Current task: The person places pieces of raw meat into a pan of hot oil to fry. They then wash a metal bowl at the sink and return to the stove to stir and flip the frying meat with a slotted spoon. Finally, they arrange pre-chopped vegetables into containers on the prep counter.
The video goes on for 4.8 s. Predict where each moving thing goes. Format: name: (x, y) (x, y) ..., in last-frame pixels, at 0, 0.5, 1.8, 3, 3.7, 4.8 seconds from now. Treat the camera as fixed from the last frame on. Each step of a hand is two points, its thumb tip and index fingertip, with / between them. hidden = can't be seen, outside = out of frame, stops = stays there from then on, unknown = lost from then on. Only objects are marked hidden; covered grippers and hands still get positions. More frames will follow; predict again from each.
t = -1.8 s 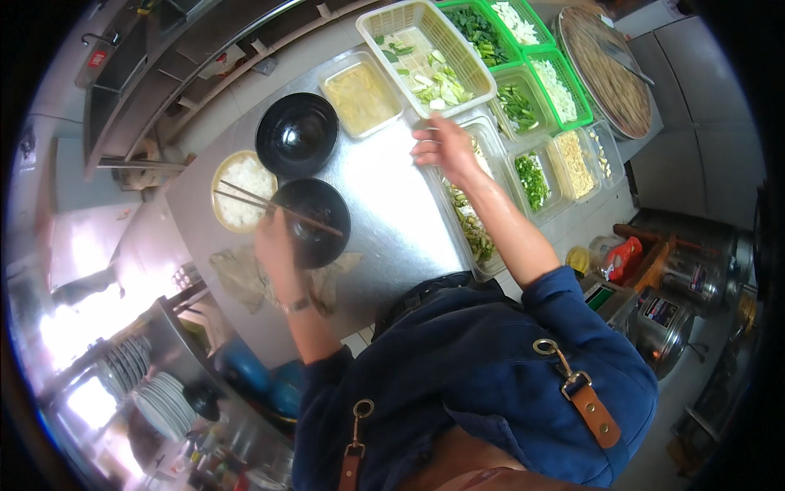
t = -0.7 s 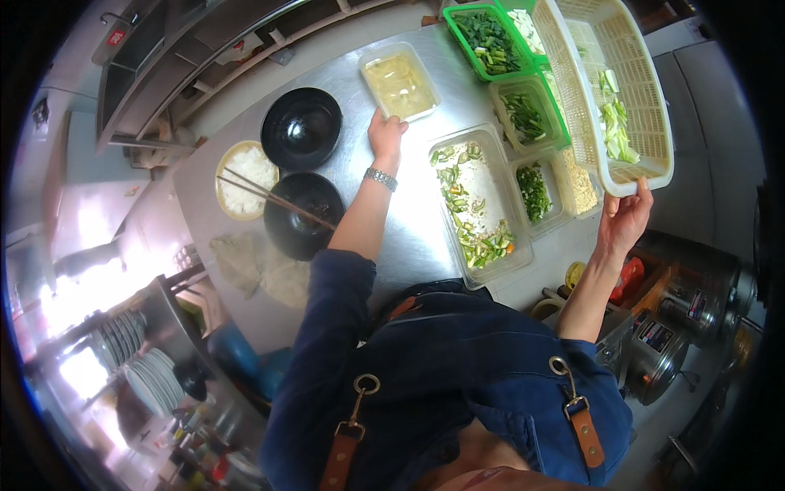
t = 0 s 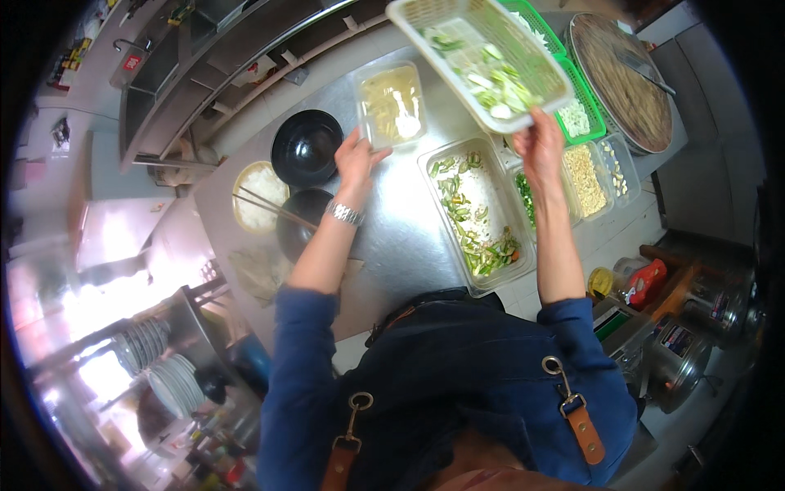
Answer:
cream plastic basket of sliced greens: (481, 61) (390, 95) (412, 105) stops
clear tub of yellow ginger strips: (391, 104) (339, 179) (475, 96) (462, 113) (463, 109) (470, 94)
left hand: (368, 140)/(369, 126) (314, 226)/(312, 203) (436, 139)/(428, 117) (427, 158)/(413, 135) (427, 150)/(414, 127) (442, 136)/(432, 118)
right hand: (535, 109)/(525, 115) (414, 130)/(409, 136) (563, 207)/(558, 199) (593, 117)/(593, 107) (538, 245)/(543, 237) (504, 273)/(502, 255)

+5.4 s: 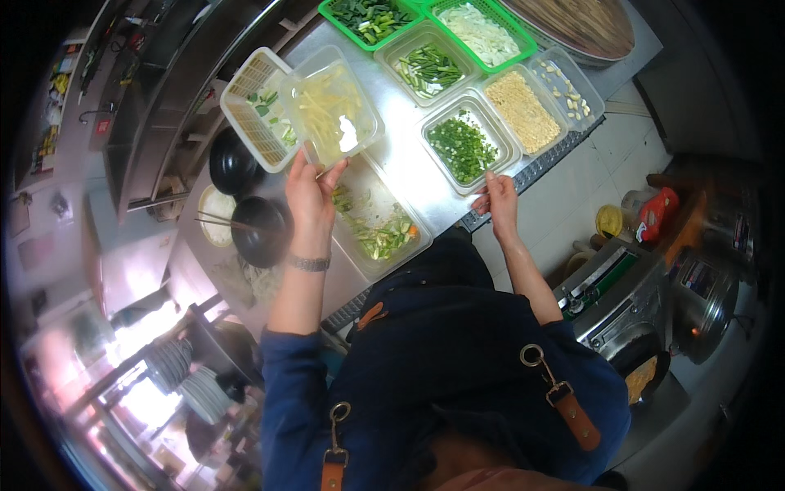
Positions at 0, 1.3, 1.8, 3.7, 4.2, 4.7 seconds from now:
clear tub of yellow ginger strips: (331, 108) (457, 166) (477, 154) (474, 141) stops
large clear tray of sliced peppers: (372, 218) (372, 218) (372, 218) (372, 218) (319, 176) (298, 147)
clear tub of chopped green peppers: (467, 144) (370, 122) stops
left hand: (318, 166)/(313, 140) (437, 216)/(431, 189) (475, 195)/(460, 185) (278, 174)/(272, 159) (327, 224)/(310, 214) (260, 164)/(240, 156)
right hand: (484, 178)/(482, 187) (485, 212)/(494, 186) (520, 187)/(514, 174) (421, 198)/(421, 198) (386, 198)/(389, 212) (361, 163)/(358, 173)

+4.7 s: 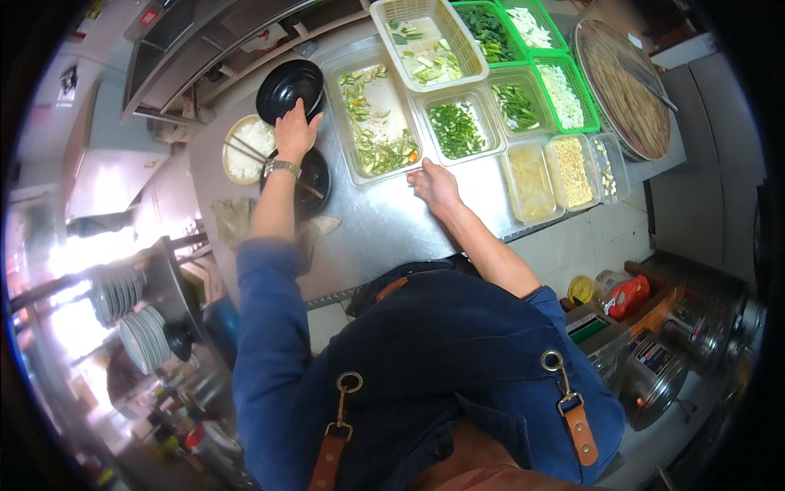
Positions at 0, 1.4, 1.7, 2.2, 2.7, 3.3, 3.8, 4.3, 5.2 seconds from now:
left hand: (319, 116)/(300, 100) (287, 193)/(287, 185) (275, 206)/(273, 198) (282, 229)/(277, 219) (306, 234)/(295, 222) (312, 239)/(297, 226) (307, 242)/(294, 229) (310, 211)/(296, 209) (544, 303)/(544, 289)
right hand: (425, 159)/(416, 166) (445, 224)/(438, 224) (485, 220)/(477, 218) (523, 214)/(513, 215) (591, 219)/(587, 219) (601, 191)/(610, 190) (603, 189)/(612, 192) (507, 314)/(508, 309) (570, 416)/(567, 414)

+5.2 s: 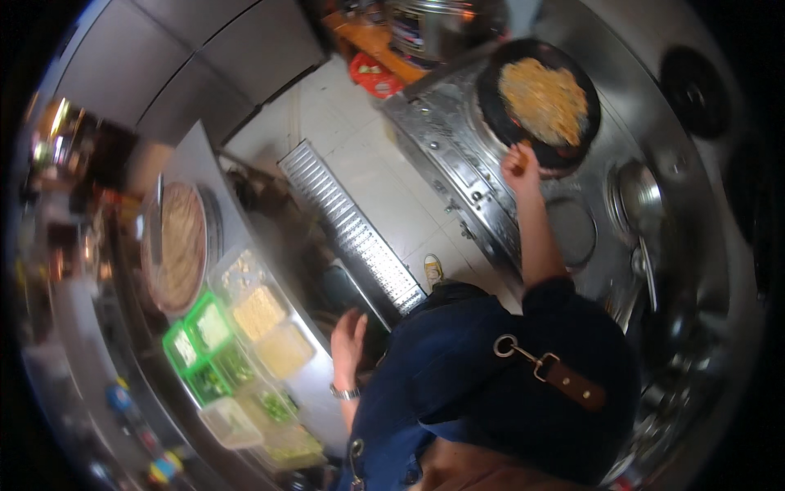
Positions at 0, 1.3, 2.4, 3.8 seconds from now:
left hand: (365, 318)/(357, 311) (272, 125)/(271, 129) (185, 122)/(188, 129) (115, 208)/(117, 215)
right hand: (520, 143)/(519, 149) (412, 88)/(416, 95) (211, 71)/(216, 70) (109, 208)/(109, 212)

